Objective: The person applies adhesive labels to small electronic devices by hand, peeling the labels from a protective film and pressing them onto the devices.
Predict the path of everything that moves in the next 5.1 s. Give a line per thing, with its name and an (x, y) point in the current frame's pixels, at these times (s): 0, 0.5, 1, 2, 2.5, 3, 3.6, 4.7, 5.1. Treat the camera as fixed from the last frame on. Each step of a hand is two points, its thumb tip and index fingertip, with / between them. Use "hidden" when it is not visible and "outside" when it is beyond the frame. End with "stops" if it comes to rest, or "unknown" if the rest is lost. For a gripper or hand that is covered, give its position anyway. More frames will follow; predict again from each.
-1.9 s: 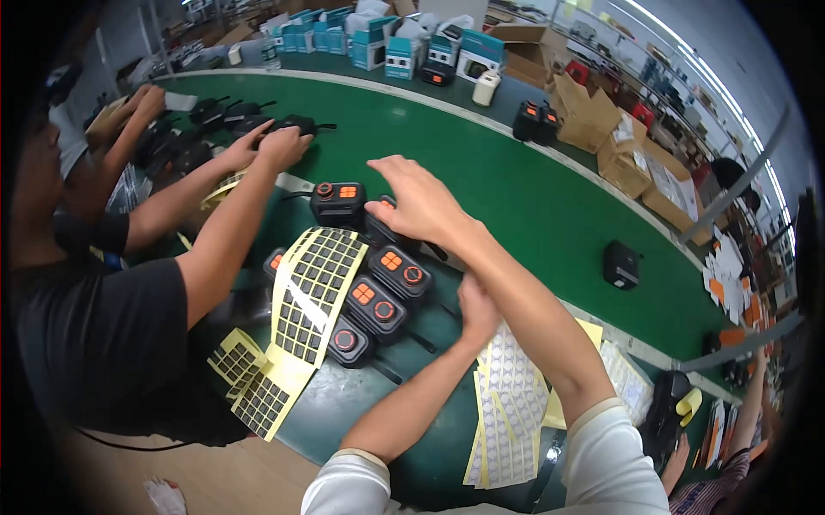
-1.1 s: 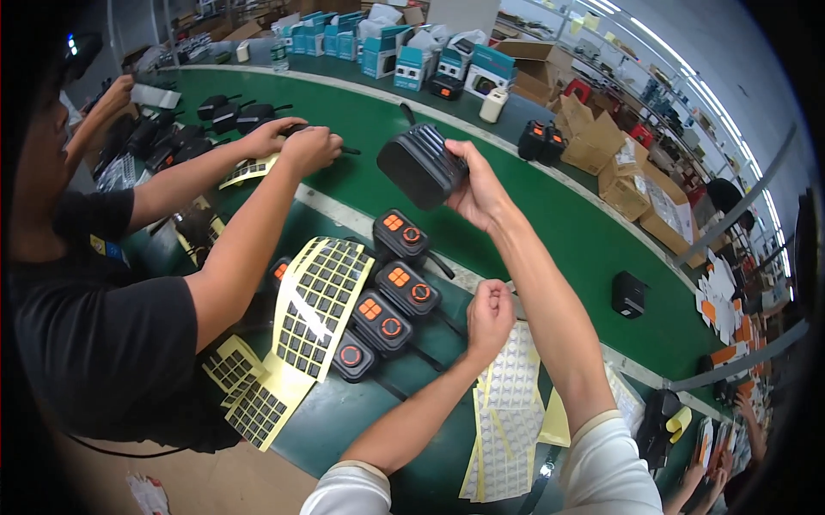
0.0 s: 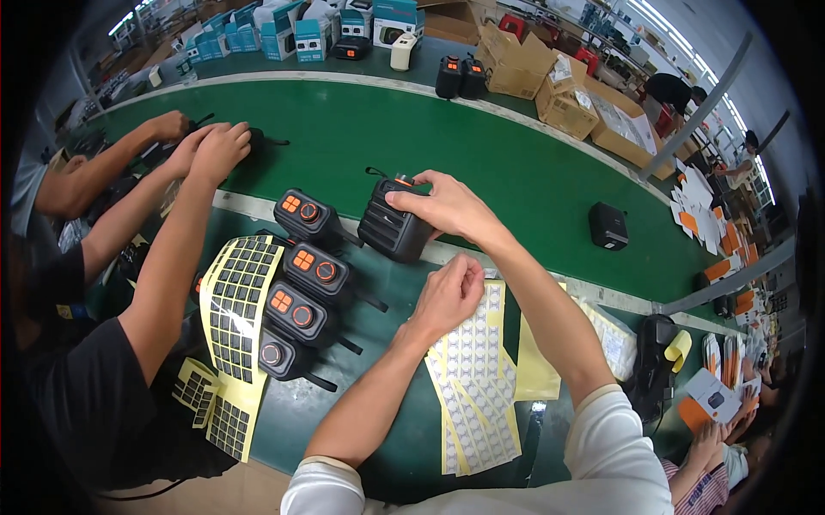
black speaker with orange buttons: (397, 220) (382, 232) (382, 240) (515, 211) (511, 203) (468, 206) (469, 213) (389, 258) (389, 258)
black speaker with orange buttons: hidden hidden hidden (304, 149) (304, 149) (304, 149) (304, 149) (304, 149) (347, 170)
small white label: (490, 273) hidden hidden hidden hidden (428, 239) (405, 235) (530, 283) (532, 277)
left hand: (480, 276)/(473, 270) (483, 293)/(477, 269) (479, 291)/(481, 270) (469, 272)/(471, 263) (459, 261)/(456, 262) (420, 242)/(422, 245) (397, 238)/(400, 239) (515, 289)/(507, 282) (519, 281)/(510, 274)
right hand: (393, 198)/(419, 186) (380, 251)/(398, 193) (394, 270)/(396, 211) (494, 201)/(457, 202) (505, 195)/(468, 191) (498, 195)/(466, 190) (488, 196)/(471, 189) (429, 204)/(439, 171) (344, 158)/(377, 142)

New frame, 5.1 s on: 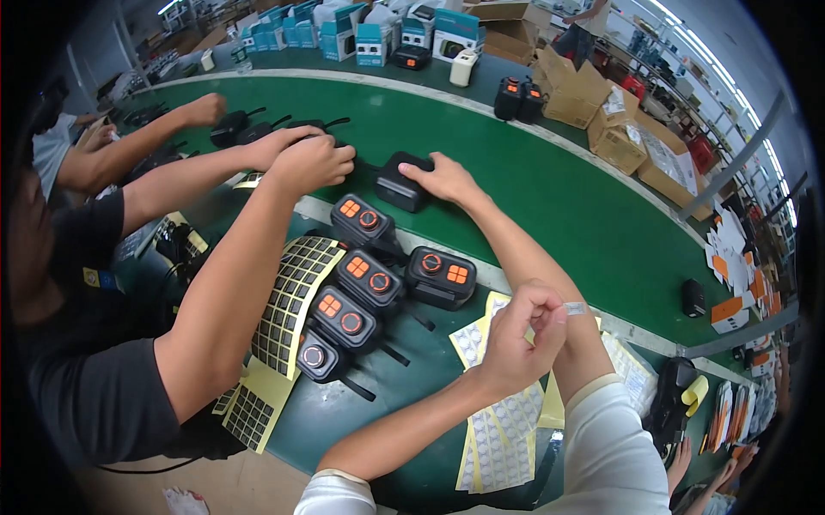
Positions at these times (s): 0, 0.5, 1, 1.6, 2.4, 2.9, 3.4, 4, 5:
black speaker with orange buttons: (405, 182) (416, 192) (442, 196) (593, 274) (569, 275) (567, 249) (588, 237) (605, 253) (605, 253)
yellow sheet of white labels: (505, 345) (505, 345) (505, 345) (505, 345) (505, 345) (505, 345) (505, 345) (500, 387) (499, 391)
small white label: (575, 309) (568, 307) (561, 309) (546, 284) (541, 280) (532, 252) (564, 259) (597, 266) (597, 266)
small white label: hidden hidden hidden hidden hidden hidden hidden (611, 370) (599, 390)
left hand: (562, 312)/(555, 303) (561, 311)/(553, 305) (558, 313)/(552, 306) (554, 280)/(548, 291) (549, 276)/(543, 284) (514, 288)/(503, 286) (479, 317)/(482, 311) (487, 349)/(476, 357) (464, 330)/(458, 325)
right hand: (400, 169)/(432, 157) (403, 179)/(436, 167) (427, 193)/(443, 178) (598, 245)/(559, 240) (587, 252)/(550, 251) (583, 227)/(560, 226) (536, 257)/(554, 236) (516, 353)/(513, 351) (490, 294)/(515, 262)

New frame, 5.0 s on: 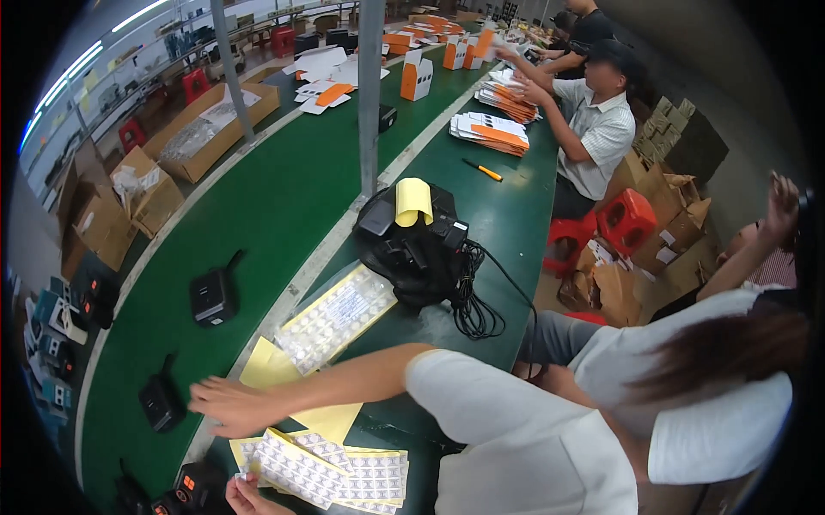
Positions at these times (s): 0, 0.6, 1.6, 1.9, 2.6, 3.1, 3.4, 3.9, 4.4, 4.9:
black speaker with orange buttons: (200, 487) (200, 487) (200, 487) (200, 487) (200, 487) (196, 454) (194, 431) (210, 439) (212, 452) (208, 455)
black speaker with orange buttons: (161, 402) (166, 387) (181, 410) (175, 388) (137, 418) stops
small white label: (245, 475) (177, 478) (151, 469) (170, 422) (147, 427) stops
small white label: hidden hidden hidden hidden hidden (247, 498) (188, 491) (182, 461) (164, 453) (155, 468)
left hand: (238, 480)/(237, 477) (220, 470)/(220, 466) (199, 427)/(201, 432) (206, 435)/(203, 439) (271, 454)/(265, 455) (250, 507)/(248, 504) (227, 486)/(199, 491) (242, 459)/(165, 470) (189, 488)/(173, 455) (186, 496)/(167, 468)
right hand: (221, 435)/(197, 407) (171, 403)/(164, 378) (210, 413)/(195, 369) (197, 381)/(183, 335) (234, 444)/(208, 426) (199, 446)/(187, 429) (201, 391)/(197, 409) (199, 371)/(204, 404) (241, 472)/(186, 412) (244, 474)/(185, 422)

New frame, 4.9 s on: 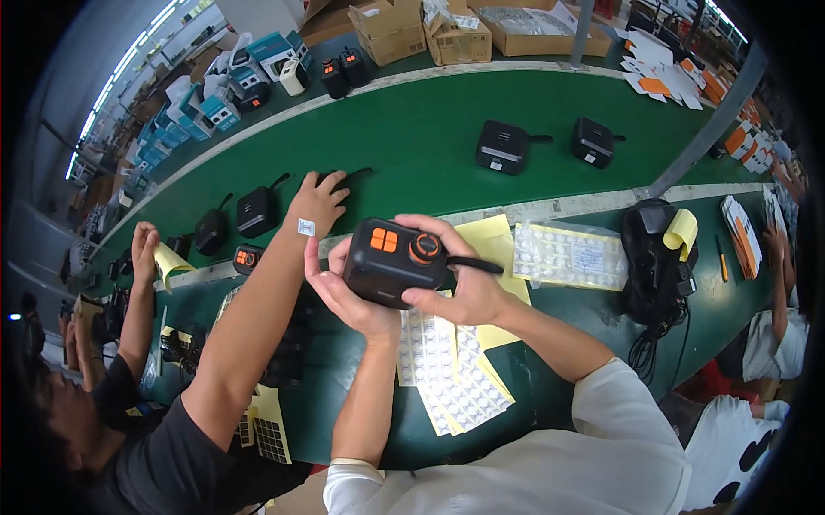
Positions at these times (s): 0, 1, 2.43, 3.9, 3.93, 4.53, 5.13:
black speaker with orange buttons: (396, 263) (412, 234) (366, 306) (347, 360) stops
black speaker with orange buttons: hidden (351, 200) (351, 200) (425, 177) (425, 177) (457, 215) (453, 168)
small white label: (305, 228) (399, 270) hidden hidden hidden hidden hidden
small white label: hidden hidden hidden (416, 250) (413, 248) (456, 238) (446, 185)
left hand: (315, 275)/(312, 237) (382, 267)/(389, 273) (395, 327)/(328, 277) (411, 258)/(411, 259) (408, 255)/(408, 255) (430, 238)/(425, 240) (418, 278)/(409, 271)
right hand: (408, 305)/(404, 218) (446, 205)/(412, 212) (391, 298)/(396, 260) (434, 196)/(436, 144) (434, 198)/(437, 149) (460, 235)/(461, 188) (456, 185)/(464, 142)

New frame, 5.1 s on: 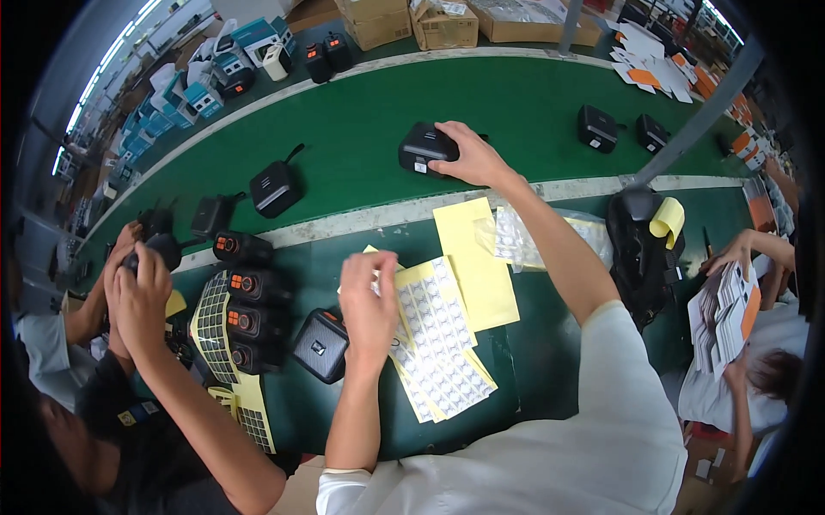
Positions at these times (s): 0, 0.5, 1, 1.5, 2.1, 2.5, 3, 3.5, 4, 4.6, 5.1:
black speaker with orange buttons: (428, 149) (498, 137) stops
black speaker with orange buttons: hidden hidden hidden hidden hidden (368, 153) (368, 153) (390, 152) (358, 214) (375, 232) (390, 227)
small white label: (420, 167) (427, 168) (438, 169) stops
small white label: hidden hidden hidden (438, 269) (415, 276) hidden hidden hidden (370, 248) (379, 247) (380, 251)
left hand: (393, 263)/(384, 256) (430, 279)/(426, 261) (436, 278)/(435, 268) (428, 275)/(425, 272) (407, 282)/(409, 281) (427, 298)/(423, 297) (426, 301)/(425, 300) (430, 295)/(428, 293) (350, 254)/(354, 254) (357, 246)/(364, 252) (359, 248)/(350, 248)
right hand: (433, 169)/(442, 126) (413, 198)/(404, 185) (418, 213)/(409, 204) (447, 269)/(448, 265) (449, 261)/(445, 246) (462, 202)/(462, 199) (433, 139)/(451, 112) (399, 151)/(428, 138) (416, 147)/(393, 172) (411, 172)/(381, 198) (409, 178)/(387, 194)

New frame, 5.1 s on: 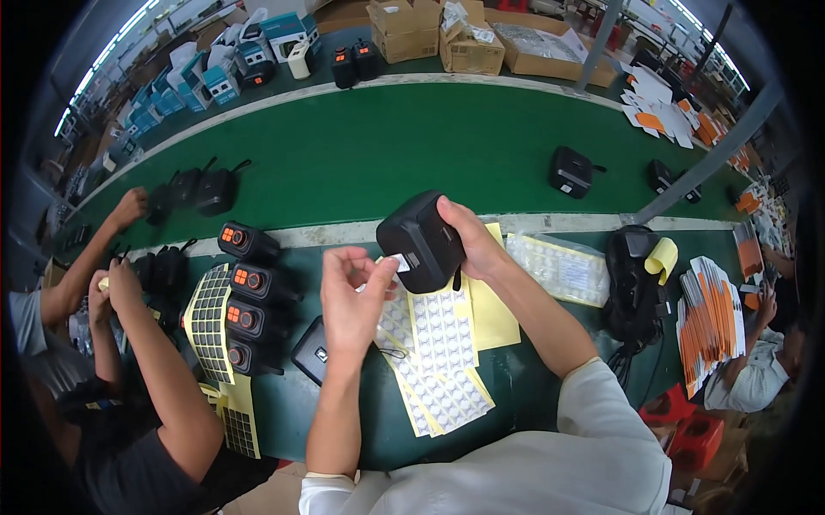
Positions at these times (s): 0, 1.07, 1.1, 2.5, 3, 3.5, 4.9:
black speaker with orange buttons: (421, 241) (518, 170) stops
yellow sheet of white labels: (443, 322) (438, 315) (443, 310) (448, 314) (443, 321) (450, 344) (450, 344)
small white label: (398, 263) (510, 191) stops
small white label: hidden hidden hidden hidden (393, 272) (419, 287) (444, 285)
left hand: (382, 258)/(371, 256) (408, 298)/(400, 289) (410, 294)/(402, 289) (402, 297)/(397, 289) (384, 279)/(389, 280) (411, 294)/(412, 292) (437, 293)/(432, 291)
right hand: (440, 196)/(413, 208) (404, 217)/(409, 192) (409, 244)/(411, 218) (435, 287)/(438, 285) (421, 289)/(429, 287) (435, 287)/(432, 280) (330, 198)/(323, 152)

